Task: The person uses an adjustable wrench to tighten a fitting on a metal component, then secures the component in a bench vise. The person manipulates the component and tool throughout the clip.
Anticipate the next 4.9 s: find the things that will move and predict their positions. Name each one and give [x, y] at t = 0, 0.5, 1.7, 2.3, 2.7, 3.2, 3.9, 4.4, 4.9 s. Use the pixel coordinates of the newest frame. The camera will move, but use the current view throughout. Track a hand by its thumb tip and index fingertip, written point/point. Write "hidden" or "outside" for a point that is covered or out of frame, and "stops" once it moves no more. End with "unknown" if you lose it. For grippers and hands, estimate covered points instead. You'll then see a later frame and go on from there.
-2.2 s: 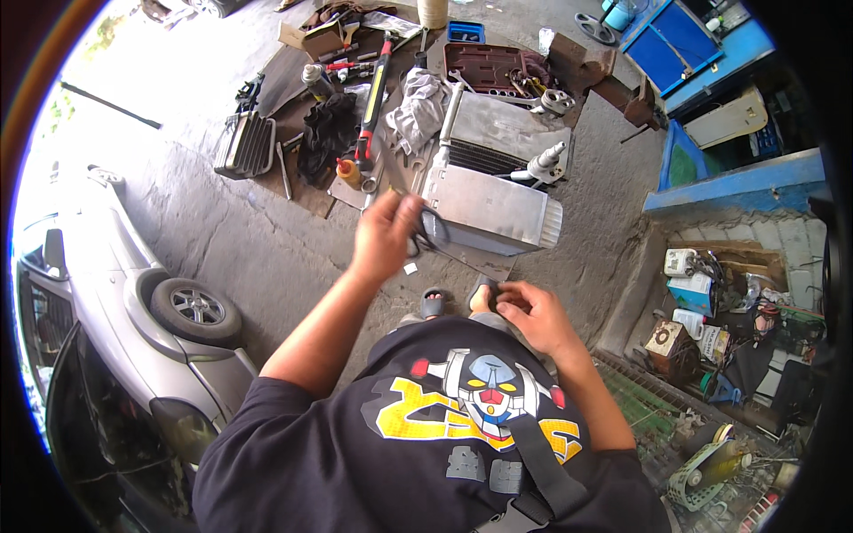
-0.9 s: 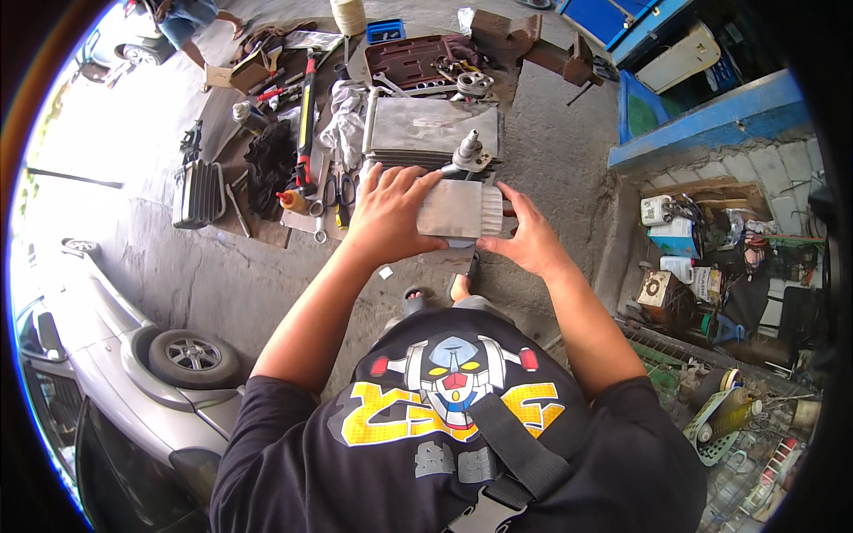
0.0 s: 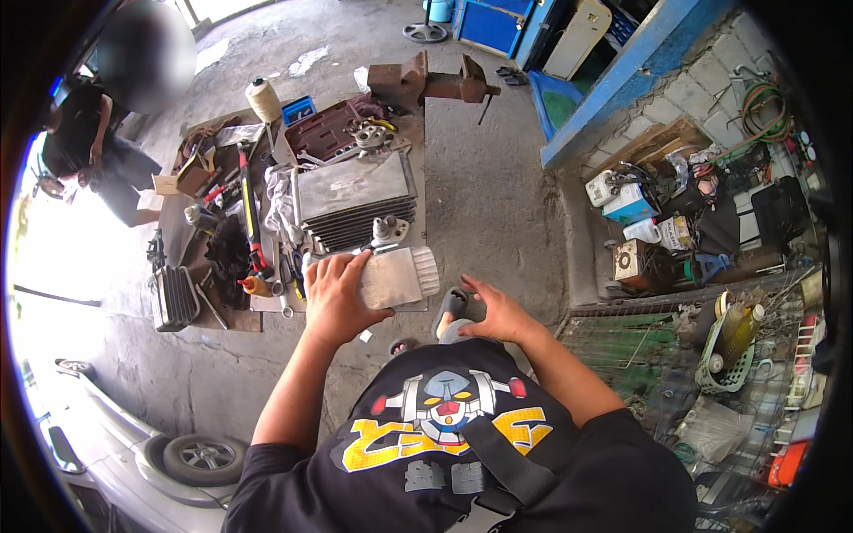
silver finned evaporator core with pipe fitting: [380, 278] [425, 266] [407, 270] [475, 208] [566, 108] [533, 39] [470, 40] [457, 30] [457, 41]
bench vise handle rod: [485, 109] [485, 109] [485, 109] [485, 109] [485, 109] [477, 143] [467, 185] [473, 167] [474, 105]
left hand: [384, 314]/[367, 251] [428, 313]/[399, 250] [416, 308]/[384, 246] [480, 263]/[430, 215] [570, 147]/[533, 104] [537, 90]/[513, 79] [460, 174]/[458, 170] [473, 121]/[471, 119] [496, 86]/[477, 78]
right hand: [461, 336]/[467, 277] [487, 308]/[469, 256] [461, 282]/[427, 242] [524, 221]/[494, 196] [594, 139]/[551, 93] [563, 57]/[527, 29] [480, 41]/[446, 39] [467, 23]/[435, 26] [465, 36]/[434, 34]

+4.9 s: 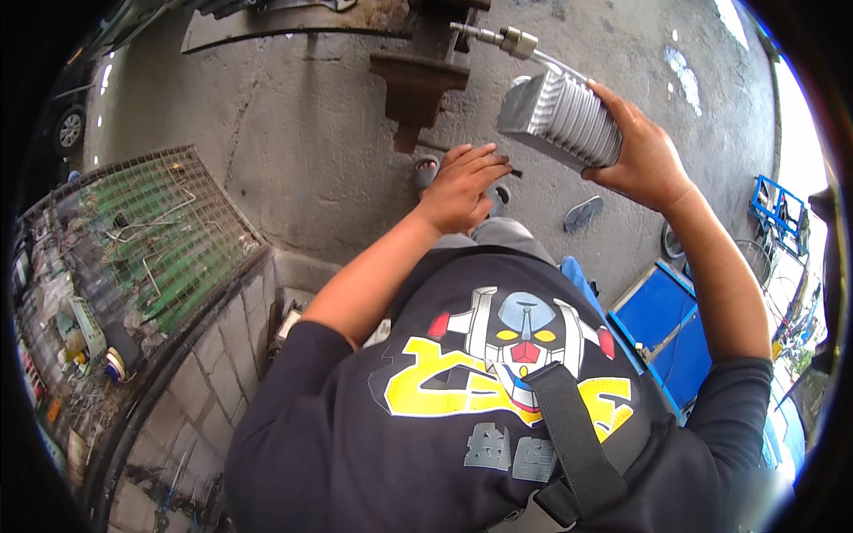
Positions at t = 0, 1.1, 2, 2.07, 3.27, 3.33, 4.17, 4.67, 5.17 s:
silver finned evaporator core with pipe fitting: [562, 123] [557, 120] [575, 128] [577, 128] [562, 105] [563, 106] [551, 106] [544, 100] [541, 97]
bench vise handle rod: [467, 157] [465, 153] hidden hidden [444, 142] [445, 142] [461, 139] [471, 140] [473, 138]
left hand: [477, 197]/[501, 166] [491, 197]/[492, 169] [326, 151]/[340, 104] [434, 190]/[442, 141] [432, 152]/[453, 137] [386, 141]/[407, 124] [465, 155]/[482, 149] [480, 162]/[499, 159] [481, 158]/[503, 152]
right hand: [593, 168]/[590, 82] [590, 165]/[576, 72] [609, 177]/[602, 84] [611, 175]/[604, 83] [598, 151]/[587, 57] [600, 152]/[588, 59] [588, 154]/[575, 61] [583, 150]/[569, 56] [580, 142]/[564, 52]

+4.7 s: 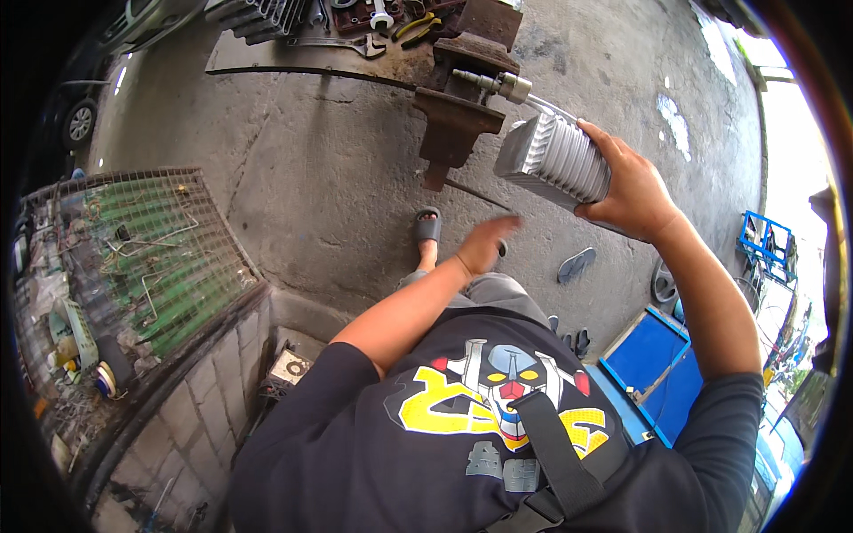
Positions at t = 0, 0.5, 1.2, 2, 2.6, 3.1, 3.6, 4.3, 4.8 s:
silver finned evaporator core with pipe fitting: [557, 164] [554, 161] [550, 160] [546, 154] [546, 153] [547, 157] [549, 156] [546, 152] [543, 150]
bench vise handle rod: [480, 196] [482, 194] [379, 154] [470, 182] [460, 181] [500, 190] [395, 158] [377, 146] [389, 136]
left hand: [490, 218]/[507, 215] [493, 216]/[512, 209] [369, 162]/[395, 140] [460, 184]/[490, 179] [457, 184]/[481, 173] [498, 233]/[512, 202] [365, 156]/[391, 143] [325, 125]/[340, 134] [339, 100]/[345, 121]
right hand: [589, 210]/[582, 122] [587, 203]/[578, 118] [577, 205]/[572, 119] [576, 202]/[570, 117] [578, 204]/[570, 119] [576, 206]/[571, 121] [574, 204]/[571, 119] [566, 195]/[561, 112] [562, 182]/[553, 99]

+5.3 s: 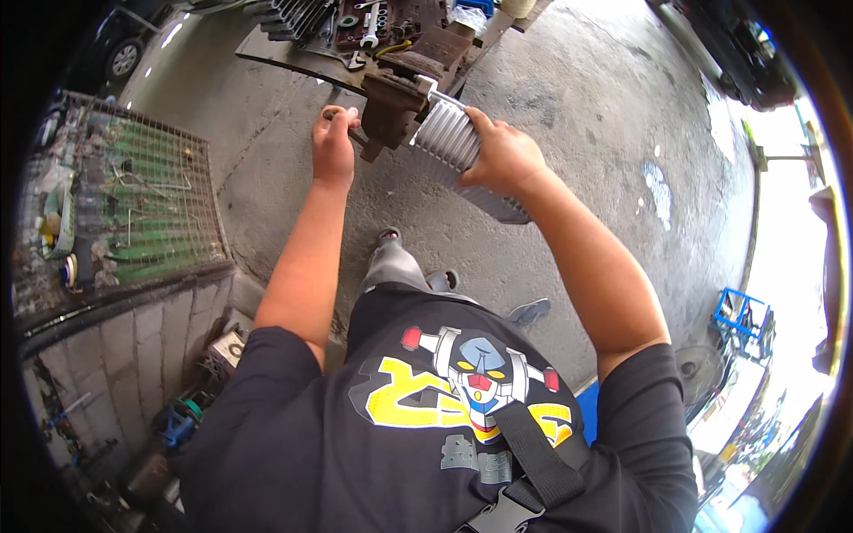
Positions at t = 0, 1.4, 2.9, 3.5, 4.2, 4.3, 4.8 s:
silver finned evaporator core with pipe fitting: [456, 149] [464, 187] [452, 201] [450, 219] [457, 193] [453, 193] [461, 194]
left hand: [349, 112]/[348, 114] [388, 163]/[396, 156] [350, 182]/[369, 163] [368, 241]/[387, 215] [384, 152]/[400, 131] [383, 153]/[400, 131] [393, 154]/[398, 142]
right hand: [464, 181]/[471, 111] [437, 103]/[417, 123] [466, 133]/[446, 139] [424, 131]/[400, 151] [439, 134]/[430, 137] [435, 136]/[427, 140] [438, 136]/[427, 144]

